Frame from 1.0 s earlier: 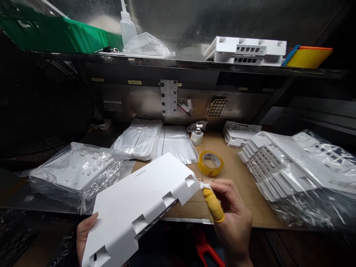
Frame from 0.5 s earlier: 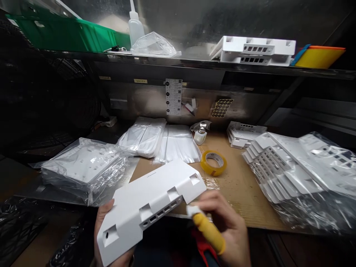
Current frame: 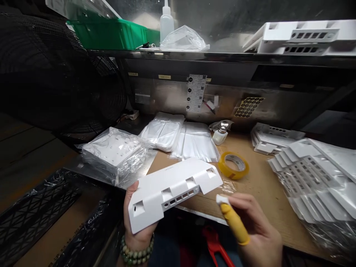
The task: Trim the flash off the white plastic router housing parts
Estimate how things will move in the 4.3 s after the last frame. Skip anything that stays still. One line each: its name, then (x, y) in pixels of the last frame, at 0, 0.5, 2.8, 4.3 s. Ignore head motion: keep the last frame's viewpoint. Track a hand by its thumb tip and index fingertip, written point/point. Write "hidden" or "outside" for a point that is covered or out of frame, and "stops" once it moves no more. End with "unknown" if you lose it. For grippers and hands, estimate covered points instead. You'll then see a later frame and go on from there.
white plastic router housing: (174, 189) (171, 192) (169, 189) (184, 196)
small white wipe: (222, 200) (190, 196) hidden (242, 188)
left hand: (140, 185)/(148, 178) (140, 190)/(147, 173) (143, 181)/(156, 172) unknown
right hand: (223, 210)/(224, 204) (197, 203)/(194, 196) unknown

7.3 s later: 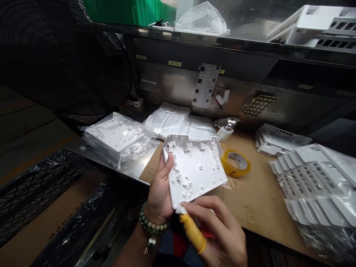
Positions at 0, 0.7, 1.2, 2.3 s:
white plastic router housing: (194, 168) (178, 172) (179, 181) (217, 185)
small white wipe: (181, 210) (235, 192) (248, 183) (227, 162)
left hand: (172, 154)/(172, 144) (144, 154)/(163, 149) (143, 158)/(160, 151) (212, 175)/(207, 155)
right hand: (188, 217)/(184, 206) (244, 199)/(241, 191) (253, 189)/(250, 181) (237, 171)/(238, 162)

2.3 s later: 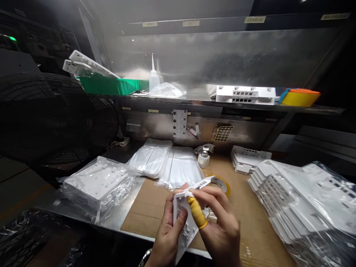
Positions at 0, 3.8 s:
white plastic router housing: (188, 217) (205, 238)
left hand: (182, 207)/(179, 189) (182, 195)/(185, 202)
right hand: (197, 200)/(193, 192) (253, 255)/(241, 244)

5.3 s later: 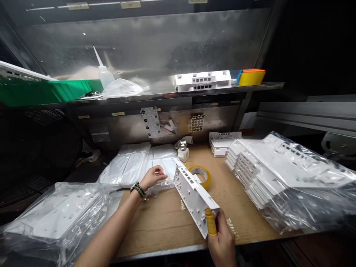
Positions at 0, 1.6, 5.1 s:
white plastic router housing: (194, 197) (198, 193) (43, 218)
clear plastic bag: (162, 169) (186, 182) (64, 215)
left hand: (168, 175)/(166, 175) (194, 220)/(203, 178) (91, 263)/(103, 219)
right hand: (210, 215)/(209, 210) (212, 200)/(213, 193) (196, 235)/(189, 218)

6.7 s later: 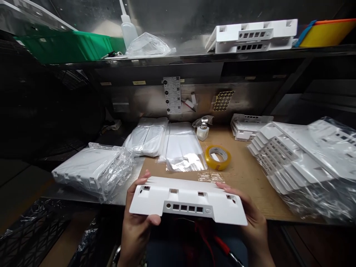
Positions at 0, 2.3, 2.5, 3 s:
white plastic router housing: (186, 201) (159, 201) (156, 200) (159, 197)
small white wipe: hidden (232, 189) (238, 184) (186, 196)
left hand: (158, 213)/(146, 179) (124, 205)/(127, 192) stops
right hand: (226, 206)/(226, 192) (228, 194)/(229, 188) (235, 190)/(239, 180) (190, 205)/(188, 196)

